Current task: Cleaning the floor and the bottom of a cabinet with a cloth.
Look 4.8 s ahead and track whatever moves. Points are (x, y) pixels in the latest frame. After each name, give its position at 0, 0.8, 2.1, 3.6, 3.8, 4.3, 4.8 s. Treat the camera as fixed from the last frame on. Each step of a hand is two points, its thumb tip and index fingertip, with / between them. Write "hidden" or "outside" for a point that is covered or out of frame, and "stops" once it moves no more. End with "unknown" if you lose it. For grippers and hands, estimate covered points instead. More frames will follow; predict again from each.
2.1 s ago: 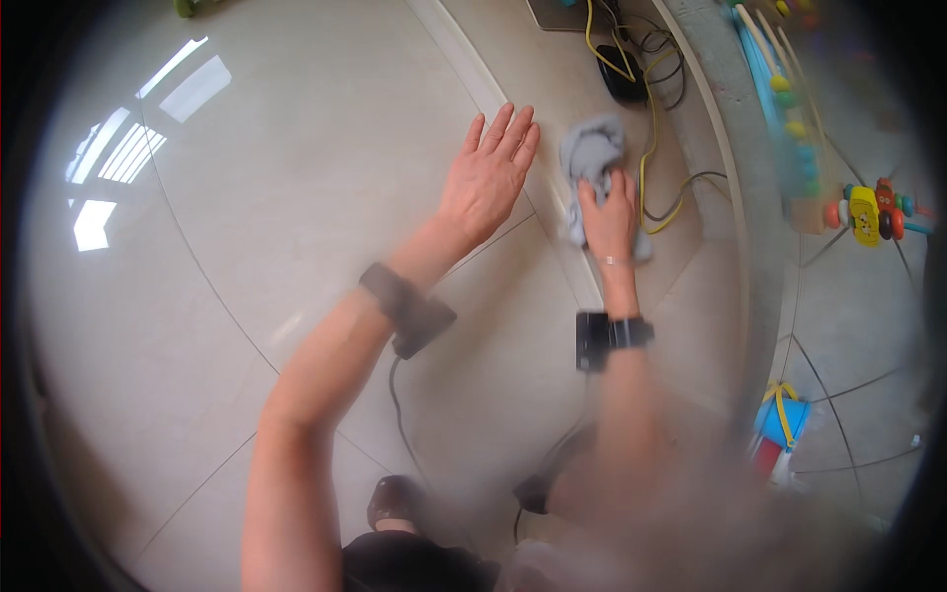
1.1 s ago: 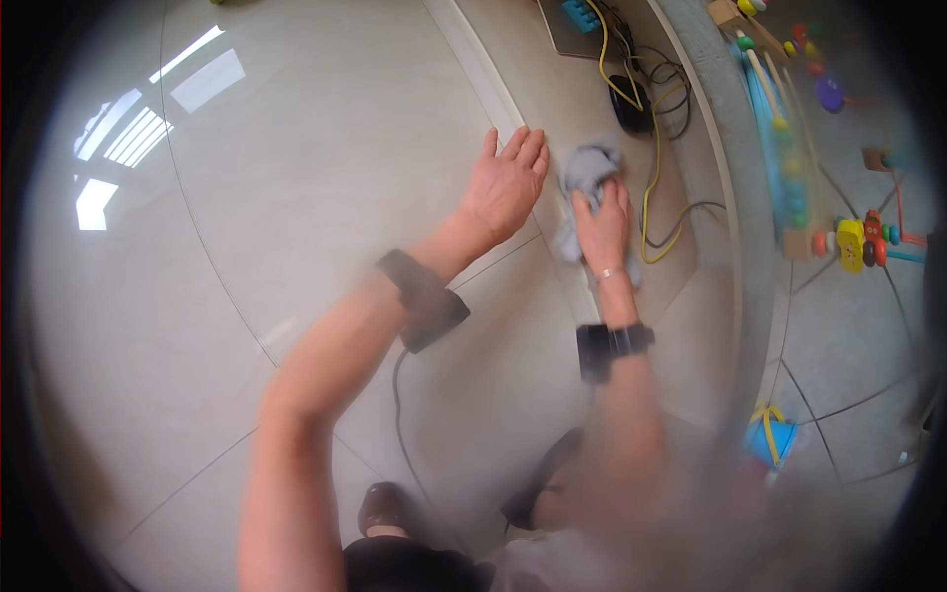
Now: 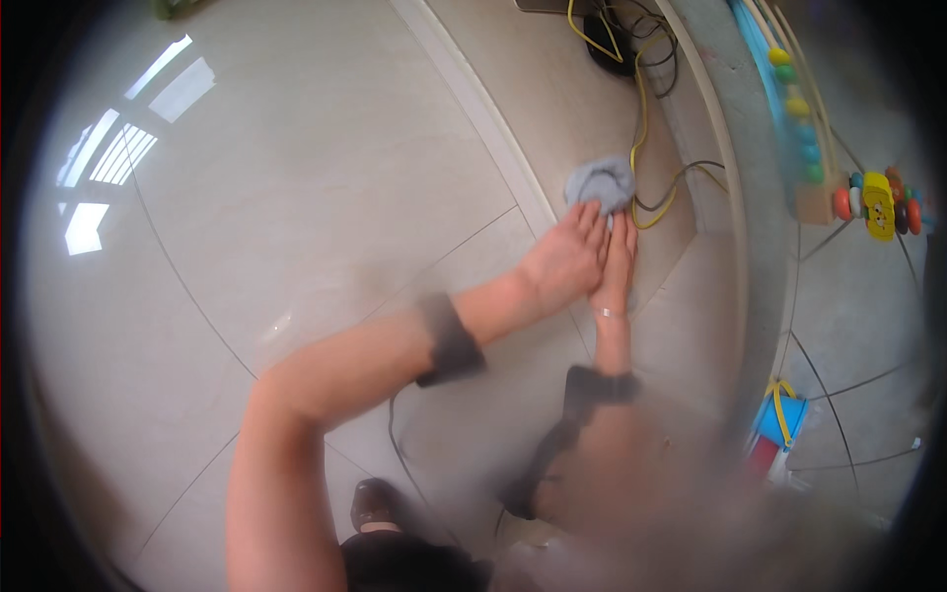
gray cleaning cloth: (601, 192) (636, 262) (640, 212) (710, 221) (670, 245) (708, 229) (694, 221)
left hand: (589, 253)/(607, 224) (611, 312)/(628, 284) (633, 260)/(649, 237) (609, 265)/(618, 220) stops
right hand: (621, 211)/(620, 202) (641, 269)/(645, 255) (661, 227)/(649, 223) (701, 221)/(703, 232) (675, 244)/(681, 261) (696, 221)/(701, 236) (704, 218)/(710, 234)

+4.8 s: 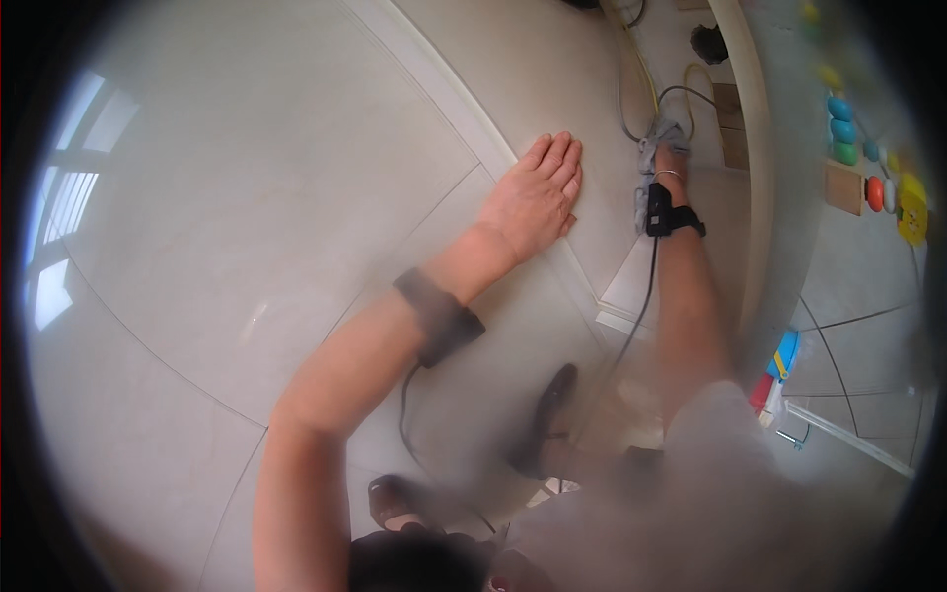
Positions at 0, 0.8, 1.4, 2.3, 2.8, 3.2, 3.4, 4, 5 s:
gray cleaning cloth: (663, 148) (670, 151) (614, 205) (558, 139) (470, 60) (395, 176) (204, 309) (142, 282) (229, 272)
left hand: (578, 213)/(586, 163) (577, 213)/(581, 163) (571, 203)/(584, 152) (436, 276)/(438, 227) (395, 268)/(394, 228) (347, 302)/(336, 255) (265, 346)/(228, 296) (154, 310)/(129, 268) (218, 377)/(184, 352)
right hand: (673, 144)/(681, 160) (668, 148)/(674, 161) (616, 207)/(638, 210) (545, 130)/(579, 102) (473, 76)/(480, 32) (393, 206)/(405, 155) (216, 314)/(206, 273) (171, 292)/(142, 277) (268, 268)/(218, 256)

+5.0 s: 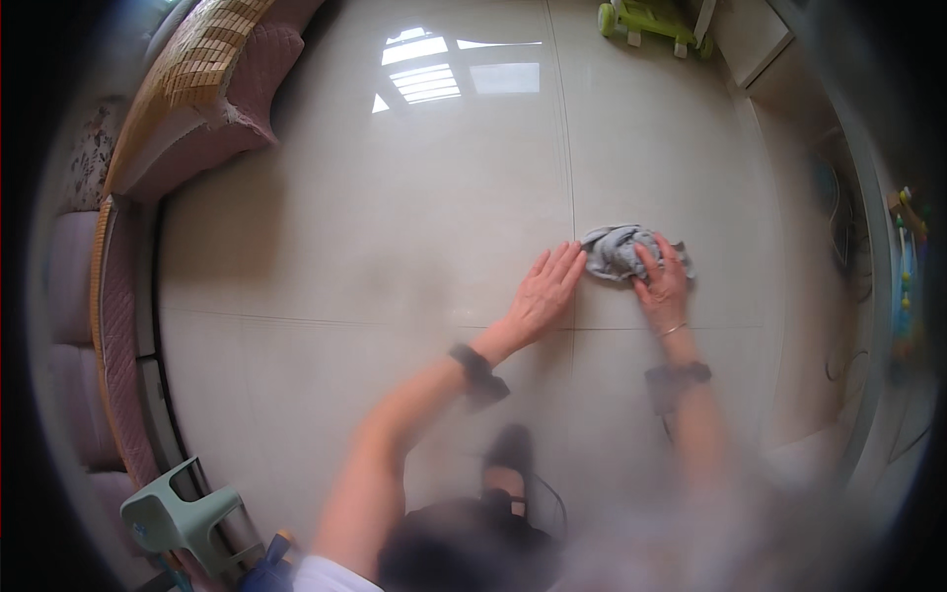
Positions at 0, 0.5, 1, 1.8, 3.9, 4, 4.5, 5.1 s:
gray cleaning cloth: (627, 253) (618, 111) (548, 143) (322, 213) (567, 338) (556, 305) (551, 415) (639, 305)
left hand: (557, 282)/(569, 248) (475, 265)/(453, 231) (461, 267)/(443, 234) (469, 263)/(460, 235) (538, 343)/(550, 324) (532, 313)/(544, 294) (539, 424)/(549, 415) (617, 316)/(644, 289)
right hand: (639, 275)/(640, 240) (601, 126)/(624, 102) (572, 170)/(562, 134) (331, 227)/(312, 212) (584, 351)/(564, 325) (580, 321)/(559, 294) (582, 429)/(562, 415) (665, 332)/(665, 293)

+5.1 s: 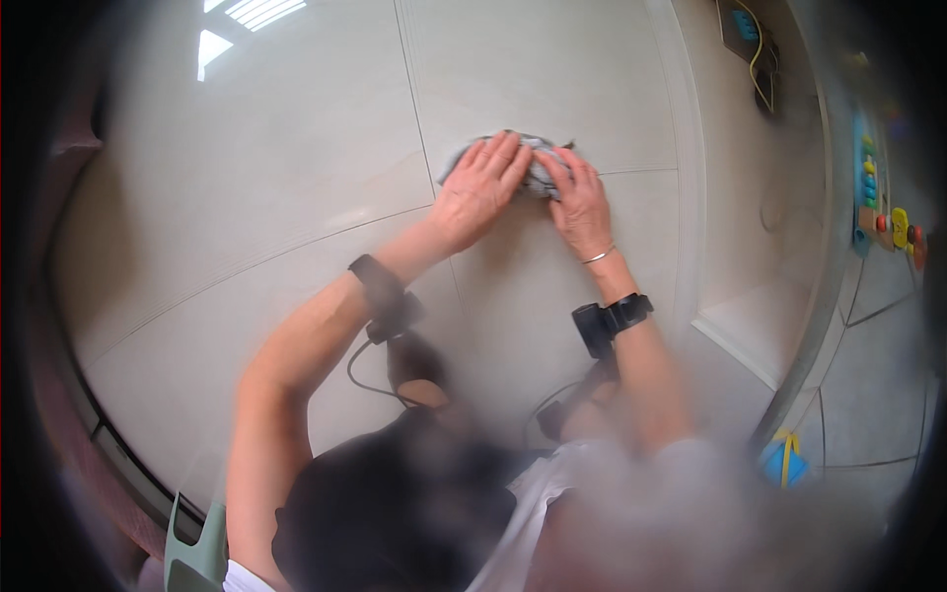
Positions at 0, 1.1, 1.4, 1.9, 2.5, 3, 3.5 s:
gray cleaning cloth: (524, 167) (423, 329) (474, 337) (273, 282) (233, 232) (273, 406) (213, 346)
left hand: (499, 184)/(525, 148) (401, 364)/(394, 343) (446, 339)/(443, 333) (277, 312)/(265, 305) (231, 247)/(215, 239) (293, 412)/(278, 412) (254, 372)/(224, 373)
right hand: (562, 192)/(554, 149) (472, 319)/(439, 325) (503, 330)/(477, 335) (296, 275)/(267, 278) (257, 214)/(220, 214) (269, 394)/(254, 404) (209, 316)/(193, 326)

